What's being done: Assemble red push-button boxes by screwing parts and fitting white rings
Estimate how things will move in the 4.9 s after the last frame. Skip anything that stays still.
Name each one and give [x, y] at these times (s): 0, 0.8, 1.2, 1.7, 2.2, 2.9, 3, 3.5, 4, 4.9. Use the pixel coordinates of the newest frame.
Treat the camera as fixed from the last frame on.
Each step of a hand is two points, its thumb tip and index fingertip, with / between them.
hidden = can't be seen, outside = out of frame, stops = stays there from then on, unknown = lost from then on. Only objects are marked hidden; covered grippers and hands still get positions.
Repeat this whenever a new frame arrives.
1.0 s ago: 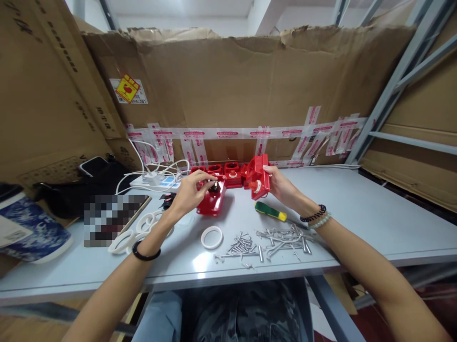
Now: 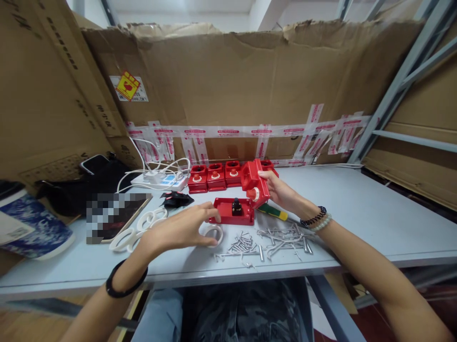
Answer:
red push-button box cover: [255, 183] [249, 196] [245, 197] stops
white plastic ring: [213, 235] [236, 186] [233, 191] stops
left hand: [217, 241]/[218, 225] [235, 197]/[234, 174] [236, 203]/[233, 179] [235, 203]/[234, 179] [232, 205]/[239, 179] [231, 206]/[239, 180] [232, 207]/[239, 180] [235, 207]/[236, 179] [235, 207]/[238, 180] [235, 206]/[236, 174]
right hand: [256, 172]/[249, 179] [252, 204]/[241, 177] [249, 214]/[242, 178] [248, 215]/[241, 177] [249, 208]/[238, 183] [249, 208]/[237, 183] [249, 209]/[237, 183] [248, 213]/[240, 175] [250, 205]/[239, 179] [250, 193]/[235, 189]

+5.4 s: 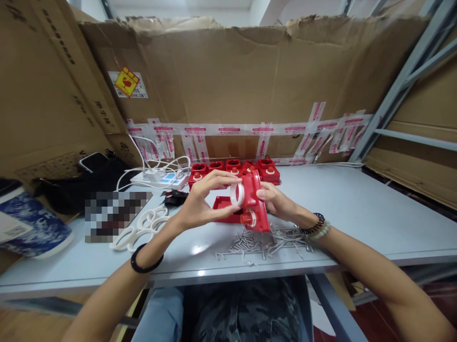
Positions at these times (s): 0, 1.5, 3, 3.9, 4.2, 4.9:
red push-button box cover: [253, 200] [240, 196] [252, 190] stops
white plastic ring: [238, 195] [226, 194] [236, 189] stops
left hand: [237, 207]/[241, 183] [231, 180]/[226, 195] [237, 207]/[238, 176] [235, 199]/[233, 179] [237, 201]/[234, 178] [237, 203]/[234, 179]
right hand: [253, 197]/[238, 188] [248, 202]/[238, 197] [249, 216]/[250, 171] [245, 215]/[248, 174] stops

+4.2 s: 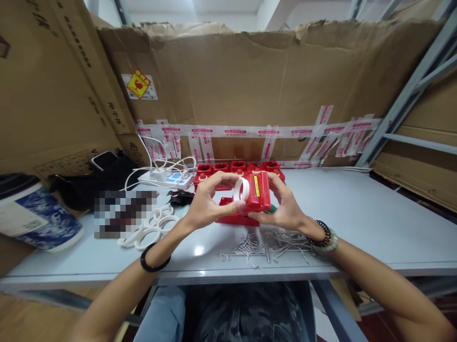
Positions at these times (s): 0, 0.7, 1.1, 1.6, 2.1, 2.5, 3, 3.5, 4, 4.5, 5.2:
red push-button box cover: [258, 193] [257, 192] [258, 193] [259, 193] [263, 203] [259, 202] [257, 205] [254, 197] [246, 202] [243, 199] [252, 200]
white plastic ring: [241, 191] [242, 191] [240, 191] [243, 191] [246, 196] [244, 192] [243, 196] [239, 192] [236, 194] [230, 197] [239, 195]
left hand: [243, 202]/[241, 180] [244, 204]/[241, 180] [245, 206]/[241, 181] [244, 207]/[244, 179] [242, 206]/[254, 188] [244, 201]/[248, 176] [245, 208]/[249, 183] [242, 192]/[239, 185] [239, 183]/[234, 195] [237, 180]/[232, 201] [242, 190]/[239, 188]
right hand: [251, 218]/[255, 177] [250, 217]/[254, 178] [251, 217]/[255, 176] [252, 219]/[255, 177] [262, 187]/[244, 195] [260, 189]/[245, 193] [260, 196]/[247, 190] [248, 219]/[257, 176] [252, 207]/[250, 195] [246, 217]/[234, 222] [251, 212]/[258, 180]

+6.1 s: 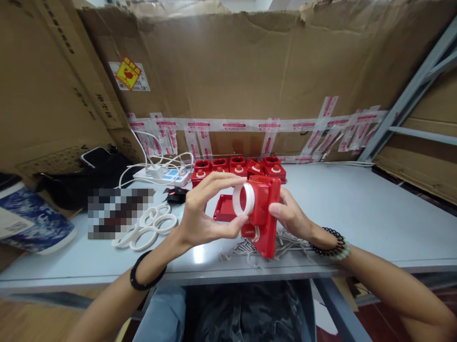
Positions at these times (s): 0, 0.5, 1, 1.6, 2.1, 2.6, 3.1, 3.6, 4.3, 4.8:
red push-button box cover: [262, 213] [261, 211] [261, 210] [259, 204] [256, 201] [256, 203] [257, 202] [258, 199] [259, 196] [267, 208]
white plastic ring: [243, 199] [244, 200] [245, 197] [244, 192] [244, 191] [242, 191] [243, 193] [245, 191] [246, 189] [249, 201]
left hand: [245, 213]/[249, 182] [245, 212]/[249, 181] [244, 213]/[251, 180] [246, 210]/[245, 169] [245, 205]/[247, 178] [245, 204]/[244, 173] [244, 205]/[249, 177] [247, 208]/[251, 176] [244, 207]/[250, 174] [249, 215]/[254, 188]
right hand: [265, 209]/[247, 187] [264, 211]/[249, 188] [265, 203]/[248, 186] [262, 199]/[247, 184] [258, 200]/[250, 181] [259, 202]/[249, 182] [258, 200]/[249, 180] [259, 197]/[249, 178] [259, 199]/[252, 175] [264, 188]/[254, 202]

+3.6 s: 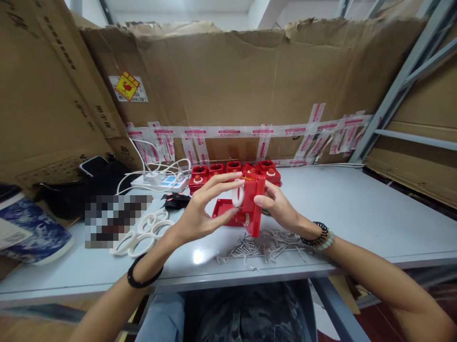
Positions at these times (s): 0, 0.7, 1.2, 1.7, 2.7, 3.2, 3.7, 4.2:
red push-button box cover: [252, 201] [253, 198] [260, 209] [265, 210] [256, 195] [264, 183] [271, 168] [269, 172]
white plastic ring: [239, 194] [240, 192] [243, 203] [244, 202] [249, 181] [260, 169] [274, 155] [269, 159]
black plastic insert: hidden hidden hidden hidden [179, 201] [180, 196] [244, 202] [241, 203]
left hand: [241, 210]/[244, 180] [238, 209]/[243, 178] [243, 216]/[247, 191] [238, 210]/[252, 195] [212, 185]/[216, 176] [187, 195]/[185, 189] [245, 209]/[248, 199] [241, 211]/[238, 201]
right hand: [252, 199]/[243, 182] [253, 201]/[246, 178] [256, 190]/[248, 204] [258, 182]/[242, 199] [259, 189]/[256, 181] [267, 174]/[270, 162] [277, 163]/[283, 155] [273, 167]/[278, 158]

